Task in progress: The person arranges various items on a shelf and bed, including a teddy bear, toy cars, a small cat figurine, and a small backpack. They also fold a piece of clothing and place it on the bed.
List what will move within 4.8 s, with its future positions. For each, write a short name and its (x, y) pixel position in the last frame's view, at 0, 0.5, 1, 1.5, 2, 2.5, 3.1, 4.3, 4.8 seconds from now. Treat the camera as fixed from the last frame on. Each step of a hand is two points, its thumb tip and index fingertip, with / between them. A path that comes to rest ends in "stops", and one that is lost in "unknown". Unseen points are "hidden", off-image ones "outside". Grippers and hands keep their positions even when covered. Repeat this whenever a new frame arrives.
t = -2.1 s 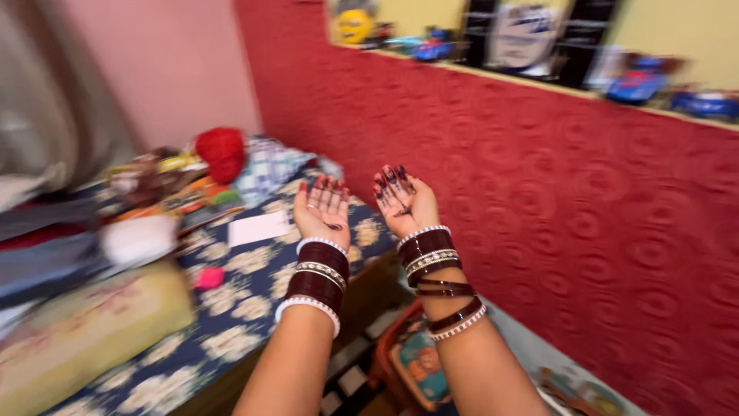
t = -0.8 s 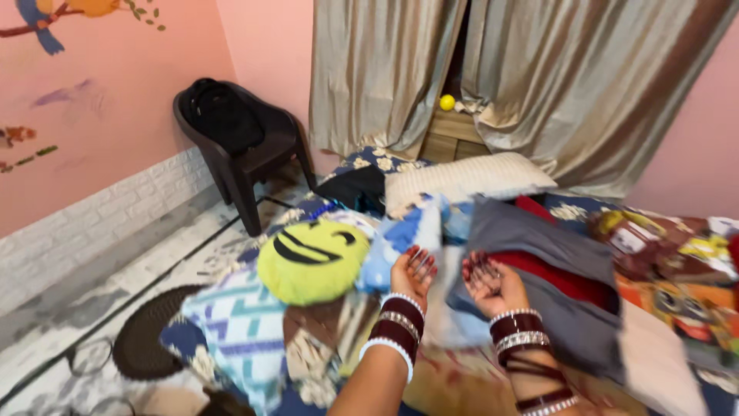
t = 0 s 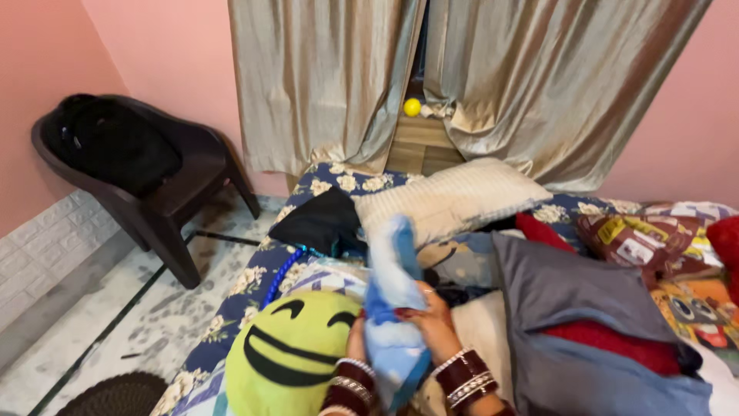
light blue Mickey Mouse cushion: (395, 310) (305, 341) (312, 350) (345, 335) stops
grey satin cushion cover: (595, 329) (595, 329) (595, 329) (603, 335) (607, 333) (602, 346) (595, 339) (590, 305) (567, 311)
red furry square cushion: (612, 344) (612, 344) (612, 344) (612, 344) (614, 353) (611, 299) (664, 317) outside outside
left hand: (371, 314)/(381, 309) (311, 320)/(276, 307) (365, 347)/(335, 319) (556, 373)/(511, 337) (532, 392)/(504, 355) (658, 371)/(640, 352) (651, 387)/(621, 322) (565, 328)/(581, 299) (590, 337)/(596, 321)
right hand: (403, 314)/(401, 289) (347, 362)/(351, 344) (543, 331)/(540, 324) outside/(562, 372) (585, 373)/(576, 346) (623, 310)/(654, 291) (681, 305)/(703, 304) outside outside

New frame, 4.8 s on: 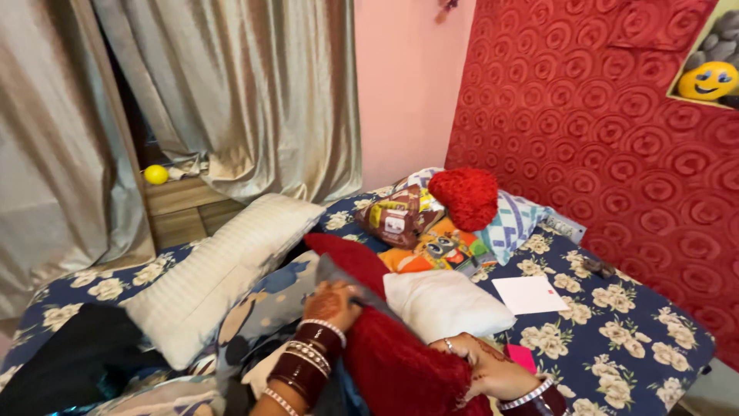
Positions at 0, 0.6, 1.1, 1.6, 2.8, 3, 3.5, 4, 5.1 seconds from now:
grey satin cushion cover: (341, 300) (437, 327) (455, 338) (452, 331) (548, 221) stops
red furry square cushion: (404, 370) (580, 235) (583, 289) stops
small white cushion: (445, 305) (445, 305) (461, 279) (518, 211) (555, 274) (555, 274) (555, 274) (555, 274) hidden
small white cushion: (266, 372) (266, 372) (266, 372) (266, 372) (355, 357) (366, 354) (415, 270) (445, 214) (445, 214)
yellow pillow with pink flowers: (475, 344) (475, 344) (475, 344) (475, 344) (475, 344) (475, 344) (475, 344) (443, 359) (524, 278)
navy floral pillowcase: hidden hidden (423, 245) (423, 245) (423, 245) (423, 245) (423, 245) (423, 245) (397, 270)
left hand: (358, 311)/(359, 296) (366, 318)/(365, 319) (379, 340)/(366, 335) (379, 343)/(366, 330) (407, 320)/(354, 304) (395, 333)/(352, 322) (374, 336)/(351, 352) (404, 365)/(370, 346) (381, 325)/(351, 315)
right hand: (460, 408)/(432, 355) (588, 198)/(604, 165) (484, 296)/(475, 279) (517, 224)/(508, 214) (497, 276)/(495, 261) (442, 338)/(428, 327) (466, 269)/(460, 263) (420, 315)/(419, 296) (559, 256)/(571, 256)

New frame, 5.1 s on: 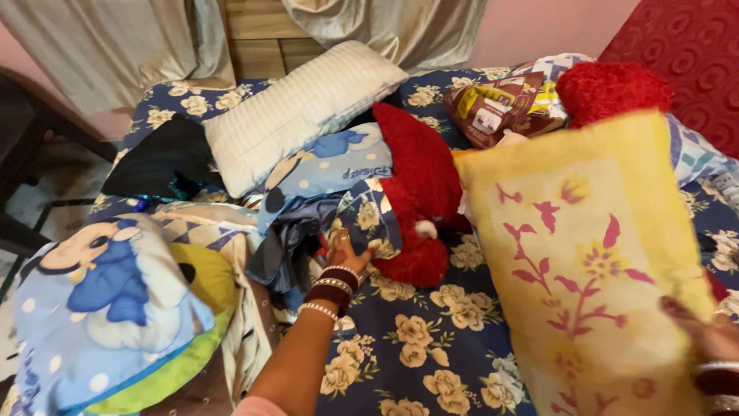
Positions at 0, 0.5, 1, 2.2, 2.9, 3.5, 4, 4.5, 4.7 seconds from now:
navy floral pillowcase: (369, 220) (368, 210) (378, 196) (252, 229) (427, 158) (394, 250) (329, 209) (465, 167) (439, 179)
left hand: (373, 251)/(345, 225) (373, 225)/(360, 224) (368, 158)/(373, 158) outside (337, 198)/(325, 172) (302, 97)/(294, 126) outside/(345, 28) (293, 47)/(257, 53) (347, 25)/(312, 9)
right hand: (667, 280)/(688, 284) (638, 294)/(707, 304) (395, 222)/(412, 158) (568, 31)/(553, 12) outside (475, 94)/outside (325, 126)/(345, 103) outside outside

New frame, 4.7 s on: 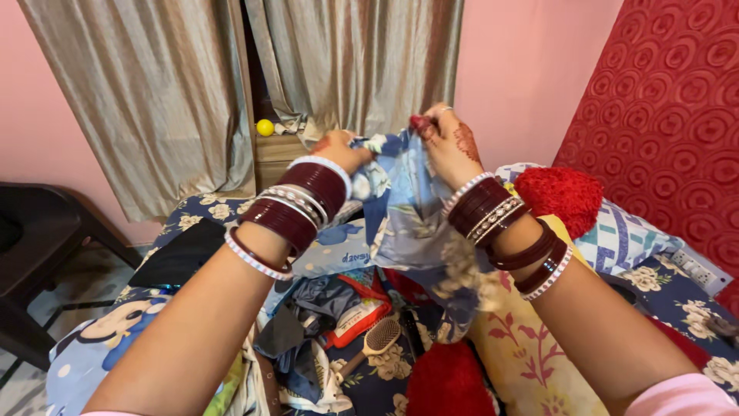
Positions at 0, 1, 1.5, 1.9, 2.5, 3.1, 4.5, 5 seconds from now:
navy floral pillowcase: (416, 220) (407, 277) (370, 241) (325, 205) (297, 265) (311, 302) (311, 302) hidden
cream hairbrush: (376, 340) (376, 340) (376, 340) (376, 340) (376, 340) (380, 336) (490, 369) outside
black remote control: (412, 332) (412, 332) (412, 332) (412, 332) (412, 332) (411, 334) (587, 407) outside
left hand: (369, 156)/(352, 151) (398, 245)/(367, 202) (256, 182)/(268, 176) (245, 143)/(243, 121) (257, 216)/(259, 218) (399, 379)/(383, 374) (500, 383)/(497, 400) outside
right hand: (425, 126)/(426, 128) (410, 185)/(399, 182) (430, 170)/(423, 163) (424, 145)/(418, 139) (402, 283)/(394, 273) (425, 339)/(422, 341) (571, 410)/(559, 401) outside

